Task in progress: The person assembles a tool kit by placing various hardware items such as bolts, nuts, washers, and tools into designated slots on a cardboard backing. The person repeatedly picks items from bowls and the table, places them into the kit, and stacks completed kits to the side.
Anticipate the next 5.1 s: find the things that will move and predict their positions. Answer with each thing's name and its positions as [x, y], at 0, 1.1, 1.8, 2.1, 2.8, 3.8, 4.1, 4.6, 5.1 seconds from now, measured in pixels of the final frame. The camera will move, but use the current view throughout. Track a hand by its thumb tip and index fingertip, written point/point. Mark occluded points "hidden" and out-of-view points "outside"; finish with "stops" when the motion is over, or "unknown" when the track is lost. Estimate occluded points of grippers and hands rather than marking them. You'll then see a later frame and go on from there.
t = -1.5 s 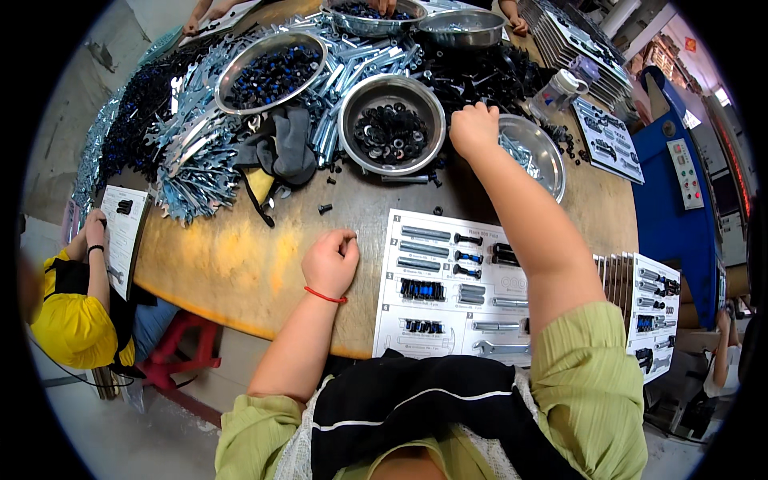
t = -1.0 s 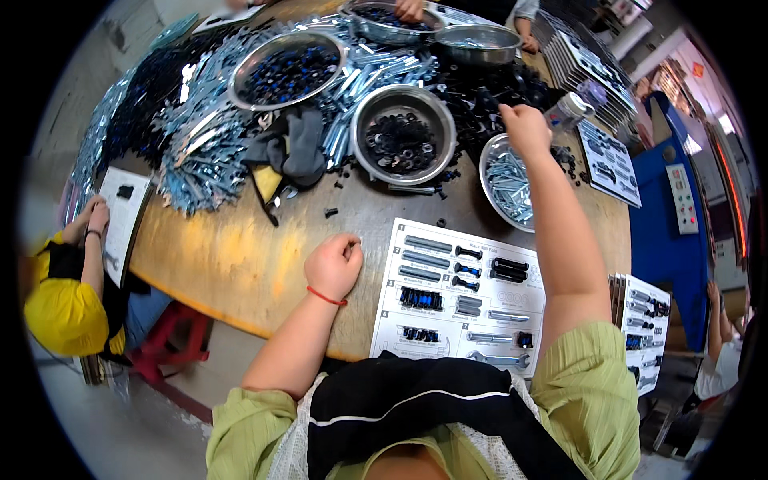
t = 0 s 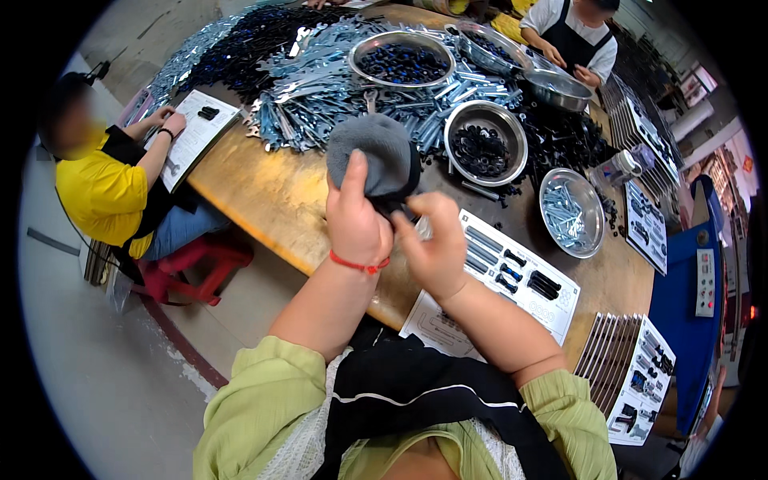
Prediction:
small black hammer: [406, 212] hidden hidden [507, 228] [452, 331] [456, 319] stops
grey and yellow cloth: [376, 158] [425, 204] [441, 240] [404, 165] [382, 125] stops
silver hex key: hidden hidden hidden hidden hidden hidden hidden [544, 245] [426, 324]
left hand: [348, 156]/[365, 137] [405, 209]/[422, 193] [438, 252]/[459, 226] [417, 153]/[439, 134] [434, 323]/[440, 311] [438, 308]/[440, 295] [439, 304]/[441, 292] [432, 297]/[434, 288] [422, 273]/[427, 272]
right hand: [403, 218]/[413, 204] [424, 256]/[424, 252] [483, 243]/[477, 231] [544, 246]/[536, 233] [483, 349]/[476, 349] [542, 259]/[540, 246] [561, 212]/[562, 211] [552, 260]/[552, 253] [451, 335]/[454, 334]

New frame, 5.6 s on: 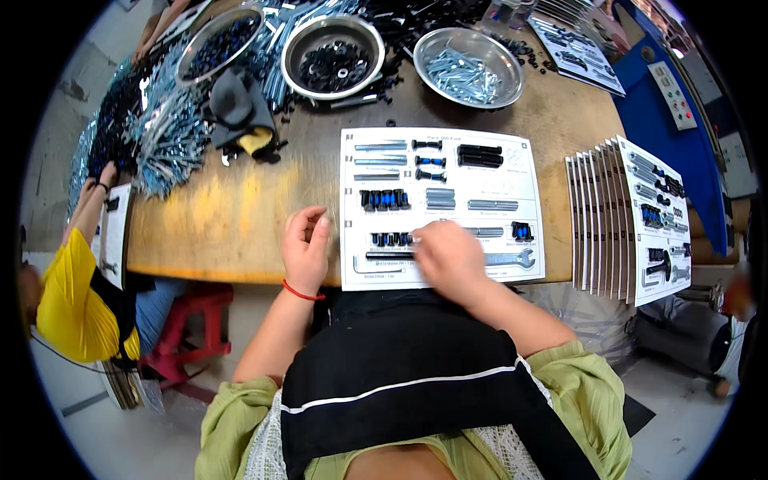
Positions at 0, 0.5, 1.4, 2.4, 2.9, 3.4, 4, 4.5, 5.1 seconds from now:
white tool kit card: [439, 206] [442, 199] [421, 202] stops
left hand: [326, 221]/[325, 211] [351, 173]/[352, 161] [318, 156]/[299, 138] [319, 153]/[300, 135] [321, 154]/[302, 136] [320, 153]/[299, 135] [313, 159]/[295, 143] unknown
right hand: [425, 246]/[423, 237] [543, 202]/[548, 188] [547, 49]/[559, 52] [533, 45]/[540, 45] [538, 44]/[547, 48] [531, 59]/[531, 60] [544, 120]/[543, 114] [538, 116]/[539, 114] [548, 110]/[549, 110]

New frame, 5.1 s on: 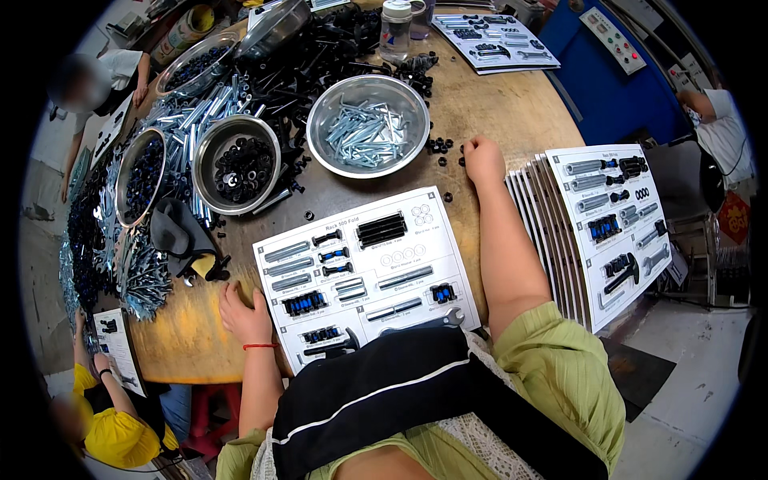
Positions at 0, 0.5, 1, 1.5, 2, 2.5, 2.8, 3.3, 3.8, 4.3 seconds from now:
bunch of black nuts: [443, 148] [444, 147] [454, 157] [445, 153] [441, 179] [417, 221] stops
right hand: [465, 148]/[467, 146] [444, 159]/[451, 157] [455, 166]/[455, 148] [445, 163]/[445, 147] [438, 189]/[440, 174] [423, 230]/[409, 214] [431, 238]/[429, 215] [444, 235]/[445, 234] stops

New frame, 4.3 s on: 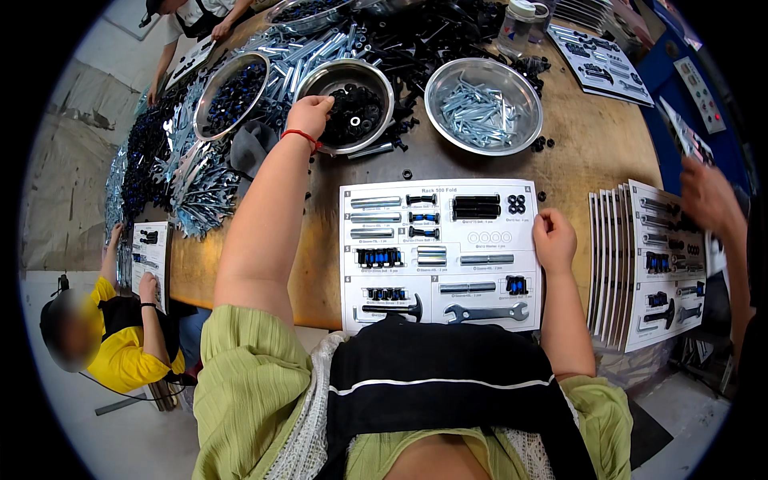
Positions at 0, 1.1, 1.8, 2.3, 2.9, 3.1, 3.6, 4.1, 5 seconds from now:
bunch of black washers: [330, 103] [400, 130] [496, 235] [479, 227] [469, 227] [392, 204] [317, 211] [322, 218] [369, 216]
silver metal tube: [372, 149] [372, 149] [372, 149] [372, 149] [372, 149] [372, 149] [371, 168] [329, 209] [346, 174]
left hand: [333, 98]/[333, 102] [403, 128]/[402, 134] [486, 236]/[477, 232] [474, 238]/[474, 232] [463, 236]/[459, 229] [383, 212]/[382, 210] [307, 223]/[305, 225] [308, 230]/[305, 234] [340, 234]/[346, 234]
right hand: [538, 219]/[540, 219] [532, 205]/[533, 199] [511, 235]/[514, 230] [492, 235]/[491, 226] [471, 234]/[470, 228] [423, 212]/[420, 197] [361, 189]/[371, 187] [310, 228]/[318, 219] [349, 234]/[350, 229]

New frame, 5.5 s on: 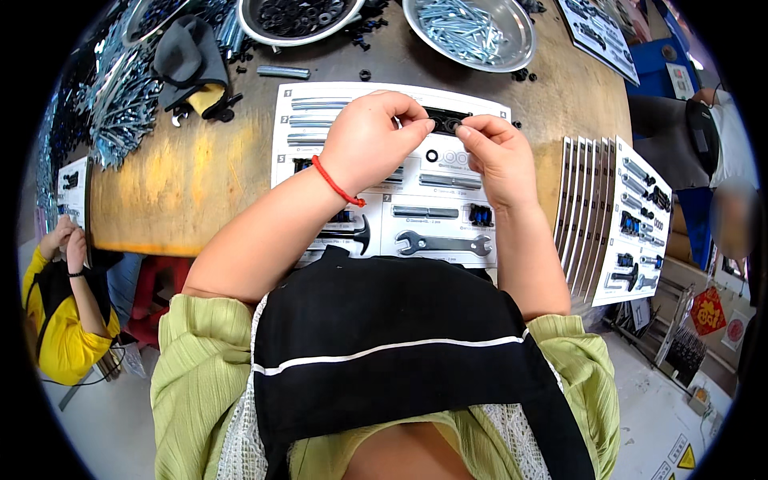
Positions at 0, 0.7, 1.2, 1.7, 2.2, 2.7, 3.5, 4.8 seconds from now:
white tool kit card: [391, 170] [391, 170] [391, 170] [391, 170] [391, 170] [393, 174] [398, 179] [562, 239]
bunch of black washers: [444, 124] [459, 154] stops
left hand: [425, 130]/[418, 127] [460, 158]/[453, 147] [451, 156]/[443, 143] [454, 156]/[442, 145] [417, 136]/[410, 119] [288, 200]/[257, 174] [272, 172]/[278, 160] [477, 210]/[487, 192]
right hand: [456, 133]/[455, 129] [481, 162]/[483, 151] [493, 165]/[494, 154] [494, 165]/[496, 154] [498, 164]/[502, 154] [503, 226]/[517, 204] [529, 224]/[531, 201] [656, 259]/[655, 246]

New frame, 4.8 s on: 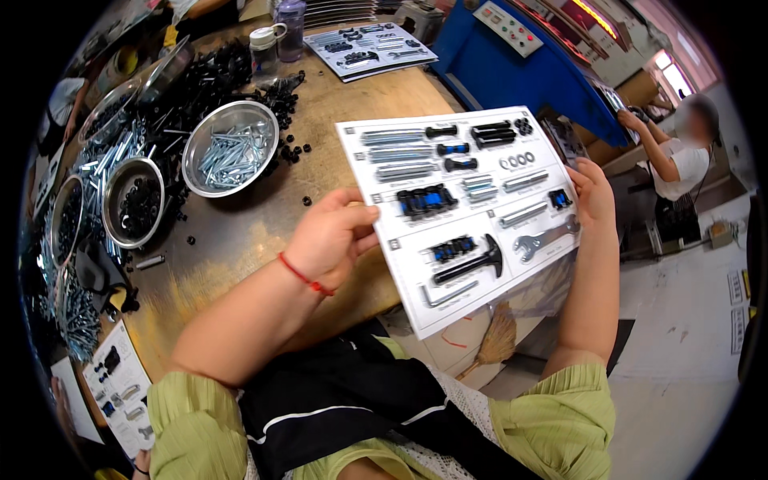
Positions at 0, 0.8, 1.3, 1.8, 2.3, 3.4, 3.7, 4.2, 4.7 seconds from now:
white tool kit card: [470, 198] [483, 220] [537, 180] [566, 159] stops
silver metal tube: [150, 262] [150, 262] [150, 262] [150, 262] [150, 262] [150, 262] [150, 262] [195, 185] [224, 194]
white tool kit card: [121, 390] [121, 390] [121, 390] [121, 390] [198, 377] [280, 278] [312, 255] [322, 246] [322, 246]
left hand: [375, 208]/[381, 195] [409, 229]/[407, 221] [368, 239]/[363, 275] [153, 383]/[140, 386] [153, 422]/[167, 430] [212, 352]/[216, 369] [235, 331]/[232, 349] [196, 195]/[198, 185] [216, 209]/[216, 202]
right hand: [579, 166]/[573, 159] [576, 183]/[566, 182] [592, 204]/[589, 188] [316, 284]/[293, 261] [239, 276]/[226, 249] [340, 170]/[347, 157] [376, 156]/[380, 143] [416, 146]/[417, 155] [416, 143]/[417, 151]

